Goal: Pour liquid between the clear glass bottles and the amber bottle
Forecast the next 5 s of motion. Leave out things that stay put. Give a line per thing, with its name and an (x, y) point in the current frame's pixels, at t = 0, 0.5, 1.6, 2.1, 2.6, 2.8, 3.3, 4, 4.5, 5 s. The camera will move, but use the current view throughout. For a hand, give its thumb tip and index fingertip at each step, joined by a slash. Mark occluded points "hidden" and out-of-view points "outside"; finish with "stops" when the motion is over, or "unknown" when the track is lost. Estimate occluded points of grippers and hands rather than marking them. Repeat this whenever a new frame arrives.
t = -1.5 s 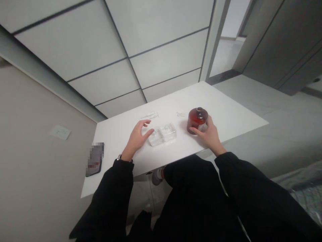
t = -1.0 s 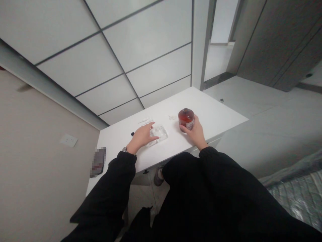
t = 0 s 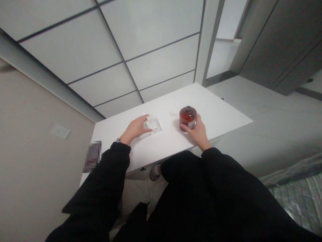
amber bottle: (188, 118) (181, 124) (155, 139) (156, 138) (158, 138) (160, 138) (170, 133) (173, 112) stops
small black bottle cap: (131, 129) (131, 129) (148, 132) (152, 132) (154, 131) (156, 130) (170, 127) (172, 103) stops
white pump top with tube: (144, 115) (144, 115) (144, 115) (144, 115) (144, 115) (144, 115) (144, 115) (144, 114) (126, 112) (138, 123)
left hand: (152, 130)/(149, 115) (130, 134)/(132, 125) (152, 133)/(151, 130) (152, 132)/(155, 119) (154, 133)/(154, 132) (155, 133)/(162, 125) (152, 129)/(154, 115) (143, 117)/(147, 115) (128, 113)/(125, 109) (141, 126)/(140, 122)
right hand: (181, 125)/(191, 112) (175, 132)/(183, 119) (150, 149)/(155, 132) (151, 147)/(157, 131) (153, 147)/(158, 131) (155, 146)/(159, 131) (164, 142)/(171, 127) (175, 114)/(184, 102) (150, 111)/(146, 112) (150, 119)/(152, 115)

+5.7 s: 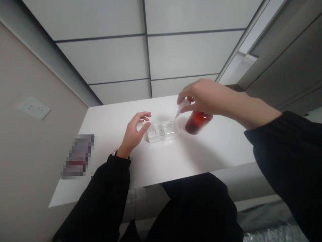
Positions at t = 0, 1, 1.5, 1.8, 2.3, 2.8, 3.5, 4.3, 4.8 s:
white pump top with tube: (153, 127) (153, 127) (153, 127) (153, 127) (153, 127) (153, 127) (153, 127) (151, 127) (150, 112)
white pump top with tube: (183, 106) (172, 123) stops
left hand: (151, 122)/(151, 115) (142, 128)/(143, 122) (131, 168)/(129, 155) (131, 168)/(129, 155) (132, 169)/(130, 156) (131, 169)/(130, 157) (152, 148)/(139, 128) (158, 129)/(154, 120) (154, 116)/(154, 106)
right hand: (179, 111)/(181, 104) (195, 134)/(193, 127) (207, 143)/(212, 141) (206, 146)/(211, 141) (207, 146)/(212, 141) (212, 145)/(217, 153) (204, 146)/(208, 147) (195, 124)/(203, 110) (173, 127)/(173, 122)

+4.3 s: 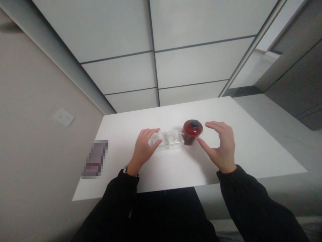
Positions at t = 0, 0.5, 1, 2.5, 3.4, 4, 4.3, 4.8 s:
white pump top with tube: (156, 136) (154, 126) (155, 127) (159, 131) (158, 132) (156, 133) (150, 128) (150, 126)
white pump top with tube: (174, 133) (176, 131) (177, 126) (178, 128) (179, 127) (175, 128) (178, 121) (179, 122)
left hand: (162, 140)/(159, 131) (157, 130)/(158, 120) (158, 131)/(159, 122) (160, 134)/(164, 126) (160, 133)/(163, 127) (159, 136)/(161, 132) (153, 132)/(153, 118) (153, 129)/(155, 119)
right hand: (196, 137)/(203, 125) (176, 137)/(176, 132) (179, 129)/(175, 125) (178, 129)/(176, 126) (177, 130)/(178, 126) (174, 130)/(172, 128) (176, 130)/(172, 121) (175, 128)/(174, 122)

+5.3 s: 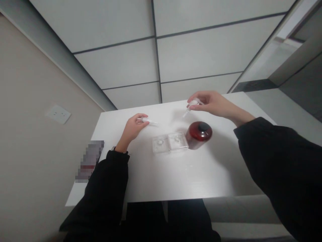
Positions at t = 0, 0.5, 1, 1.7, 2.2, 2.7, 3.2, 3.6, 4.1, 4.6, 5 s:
amber bottle: (199, 135) (199, 135) (199, 135) (204, 143) (188, 186) (176, 183) (176, 173) (174, 169) stops
small black bottle cap: (203, 127) (203, 127) (203, 127) (209, 136) (193, 199) (174, 192) (172, 177) (133, 153) (140, 145) (145, 148) (145, 148)
square clear glass bottle: (178, 141) (178, 141) (178, 141) (178, 141) (178, 141) (178, 141) (178, 141) (178, 141) (178, 141) (190, 141) (210, 151)
left hand: (149, 122)/(147, 118) (151, 127)/(150, 123) (153, 127)/(151, 119) (185, 158)/(183, 135) (199, 196)/(195, 186) (176, 189)/(179, 175) (177, 169)/(173, 169) (140, 151)/(137, 146) (141, 146)/(143, 140) (137, 146)/(137, 136) (139, 148)/(142, 139)

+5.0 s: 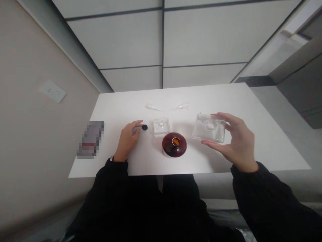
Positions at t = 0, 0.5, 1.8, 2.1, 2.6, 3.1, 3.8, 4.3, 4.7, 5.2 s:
square clear glass bottle: (209, 129) (206, 134) (196, 128) (194, 127) (191, 129) stops
left hand: (138, 129)/(142, 121) (138, 125)/(136, 131) (136, 124)/(136, 120) (137, 124)/(137, 120) (137, 124)/(137, 120) (137, 124)/(138, 120) stops
right hand: (199, 141)/(216, 114) (197, 144)/(209, 120) (195, 135)/(200, 120) (195, 134)/(198, 120) (191, 137)/(193, 123) (192, 135)/(192, 125) (192, 139)/(191, 127) (189, 135)/(194, 126) (189, 136)/(195, 126) (193, 133)/(192, 125)

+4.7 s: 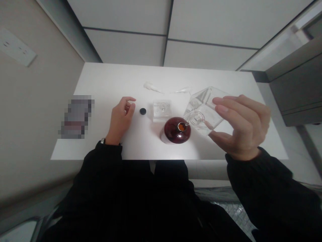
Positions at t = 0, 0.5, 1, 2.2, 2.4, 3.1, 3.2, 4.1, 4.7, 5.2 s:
left hand: (133, 105)/(135, 102) (134, 105)/(136, 103) (133, 103)/(134, 107) (130, 103)/(122, 117) stops
right hand: (199, 120)/(212, 108) (205, 117)/(213, 105) (207, 115)/(214, 104) (208, 116)/(215, 104) (208, 115)/(214, 105) (209, 121)/(215, 105) (210, 122)/(215, 104) (206, 117)/(214, 106) (206, 115)/(213, 106) (206, 119)/(213, 105)

